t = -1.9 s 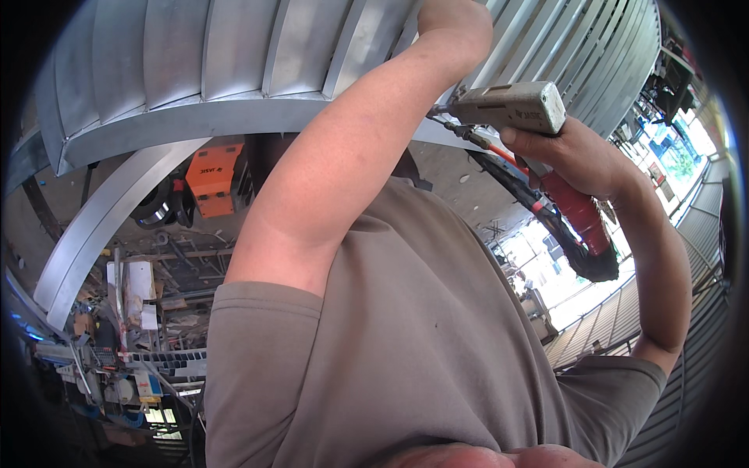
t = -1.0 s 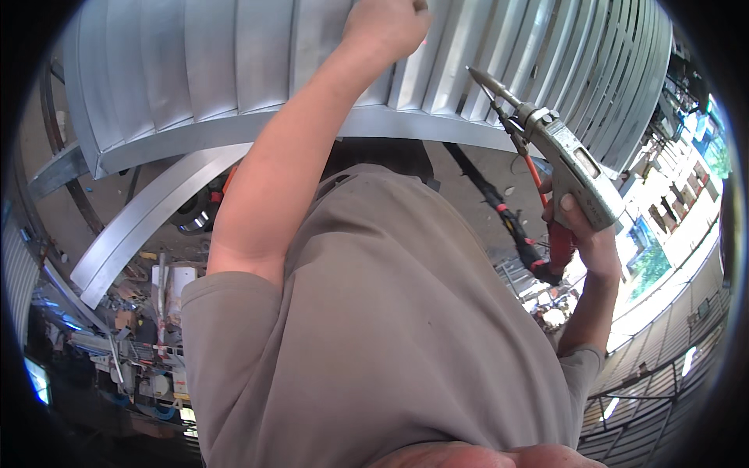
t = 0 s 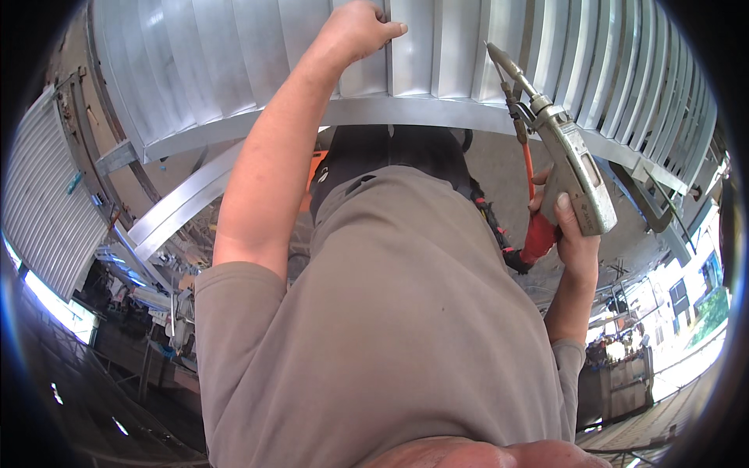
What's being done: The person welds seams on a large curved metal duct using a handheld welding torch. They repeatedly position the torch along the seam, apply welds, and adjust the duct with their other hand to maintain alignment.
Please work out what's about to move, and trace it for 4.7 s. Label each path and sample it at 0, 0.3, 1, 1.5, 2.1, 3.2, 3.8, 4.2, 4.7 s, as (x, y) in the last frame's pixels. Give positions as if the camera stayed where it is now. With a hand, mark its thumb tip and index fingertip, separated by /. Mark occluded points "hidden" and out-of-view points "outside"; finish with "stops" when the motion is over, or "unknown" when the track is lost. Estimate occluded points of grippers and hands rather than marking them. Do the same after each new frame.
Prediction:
grey handheld welding torch with taped cable: (573, 170) (574, 163) (436, 63) (401, 55) (403, 55) (403, 55) (512, 93) (601, 164) (605, 170)
left hand: (403, 30)/(381, 33) (404, 30)/(384, 31) (420, 33)/(400, 36) (418, 32)/(412, 35) (407, 42)/(416, 37) (401, 35)/(411, 37) (403, 25)/(406, 28) (453, 38)/(437, 21) (456, 30)/(436, 26)
right hand: (560, 195)/(554, 165) (556, 190)/(551, 158) (410, 94)/(448, 99) (373, 81)/(419, 86) (374, 85)/(424, 90) (372, 86)/(424, 93) (489, 133)/(515, 122) (586, 185)/(572, 170) (593, 198)/(584, 159)

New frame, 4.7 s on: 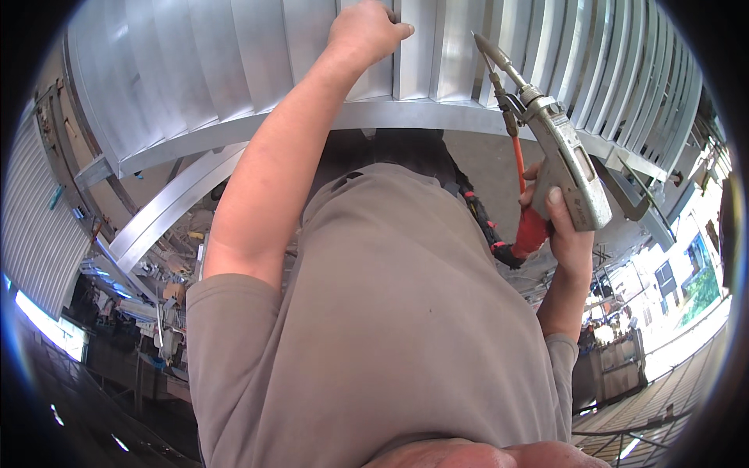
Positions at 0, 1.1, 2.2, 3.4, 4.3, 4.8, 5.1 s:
grey handheld welding torch with taped cable: (565, 164) (497, 83) (432, 63) (433, 64) (508, 91) (616, 203) (599, 205)
left hand: (411, 29)/(393, 26) (412, 29)/(398, 28) (402, 21)/(407, 24) (403, 26)/(407, 31) (406, 22)/(406, 22) (421, 18)/(403, 6) (458, 44)/(433, 28)
right hand: (551, 194)/(543, 154) (479, 114)/(494, 101) (408, 94)/(446, 99) (409, 96)/(452, 101) (487, 135)/(506, 127) (592, 215)/(582, 199) (575, 216)/(580, 191)

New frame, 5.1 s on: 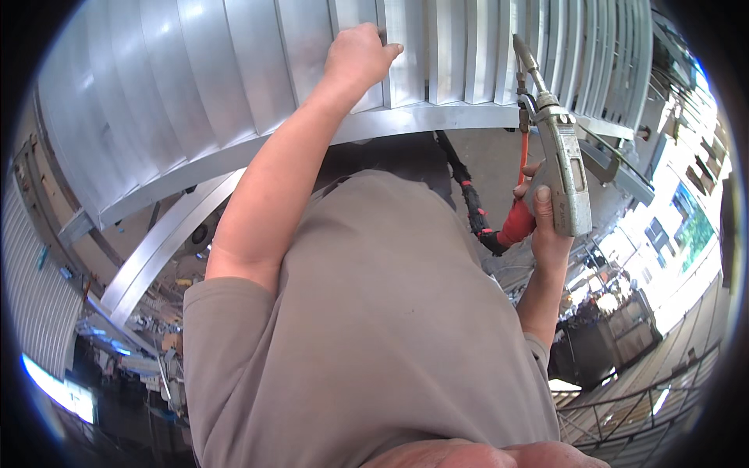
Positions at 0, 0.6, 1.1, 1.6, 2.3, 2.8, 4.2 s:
grey handheld welding torch with taped cable: (562, 170) (567, 136) (594, 120) (600, 110) (481, 75) (460, 75) (438, 76)
left hand: (398, 49)/(374, 39) (393, 48)/(364, 48) (396, 46)/(377, 46) (398, 47)/(378, 46) (402, 48)/(391, 49) (396, 44)/(398, 45) (401, 40)/(402, 40)
right hand: (540, 186)/(541, 162) (558, 152)/(553, 136) (578, 140)/(569, 118) (596, 142)/(579, 115) (479, 106)/(477, 91) (456, 103)/(464, 93) (421, 103)/(434, 90)

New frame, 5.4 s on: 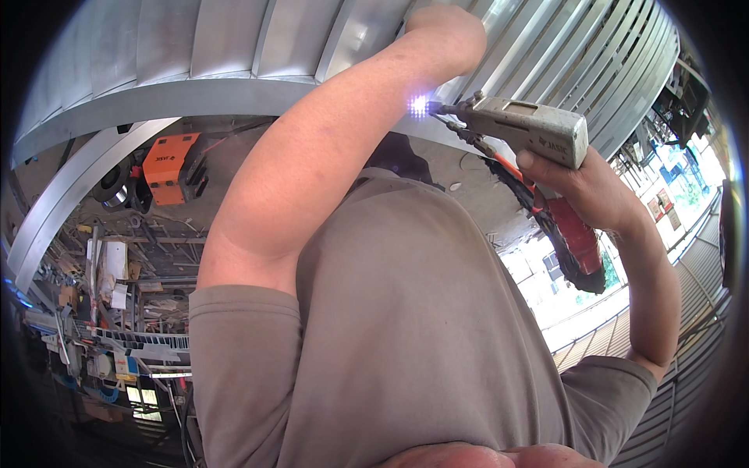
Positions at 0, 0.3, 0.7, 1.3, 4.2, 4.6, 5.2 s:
grey handheld welding torch with taped cable: (531, 130) (535, 134) (576, 169) (564, 202) hidden (596, 315) (606, 209)
left hand: (456, 46)/(452, 44) (455, 45)/(452, 44) (452, 31)/(443, 32) (499, 77)/(480, 45) (392, 218)/(399, 204) (418, 188)/(423, 172) (511, 55)/(493, 27)
right hand: (520, 157)/(513, 136) (522, 162)/(517, 138) (565, 201)/(555, 186) (554, 221)/(543, 195) unknown

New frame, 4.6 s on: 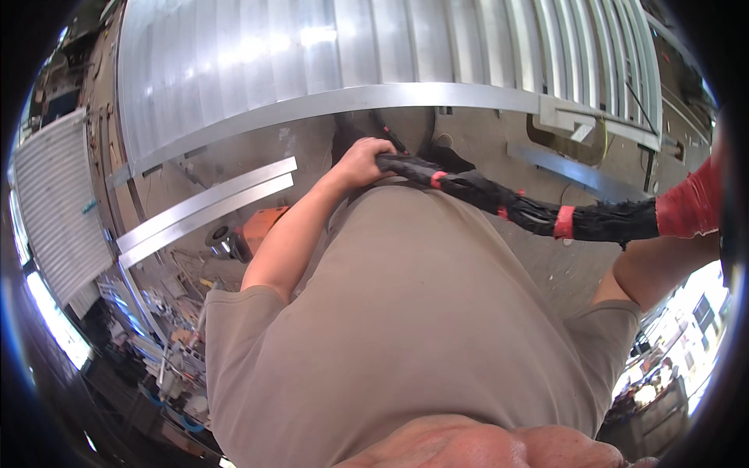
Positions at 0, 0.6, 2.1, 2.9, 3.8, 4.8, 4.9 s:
grey handheld welding torch with taped cable: (700, 197) outside (485, 43) (403, 31) (342, 25) (324, 25) (324, 26)
left hand: (391, 175)/(390, 158) (337, 20)/(331, 18) (368, 24)/(345, 30) (368, 25)/(353, 29) (367, 22)/(372, 27) stops

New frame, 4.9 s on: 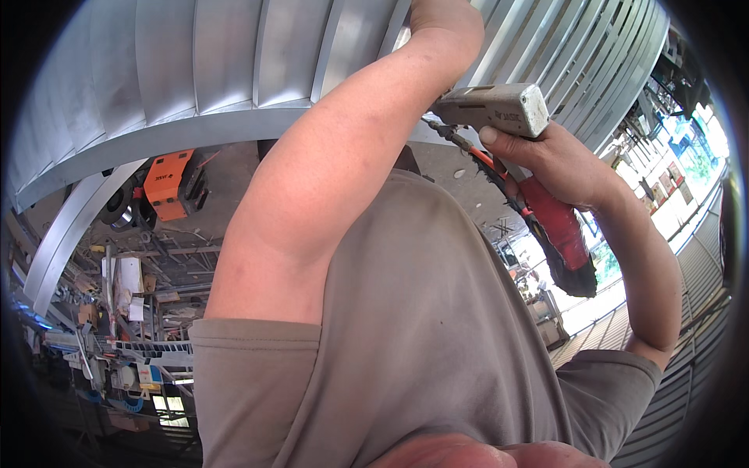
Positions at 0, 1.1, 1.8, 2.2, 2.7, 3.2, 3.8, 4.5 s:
grey handheld welding torch with taped cable: (497, 110) (504, 118) (562, 195) (538, 202) (536, 202) (540, 205) (563, 209) (559, 180)
left hand: (458, 27)/(452, 28) (457, 29)/(451, 29) (450, 22)/(423, 14) (474, 72)/(438, 52) (471, 60)/(445, 36) (469, 54)/(440, 33) (475, 61)/(448, 44) (481, 63)/(459, 48)
right hand: (481, 133)/(478, 135) (487, 142)/(485, 144) (550, 218)/(544, 196) (527, 218)/(517, 202) (530, 217)/(518, 199) (530, 219)/(519, 204) (552, 225)/(543, 203) (550, 199)/(541, 184)

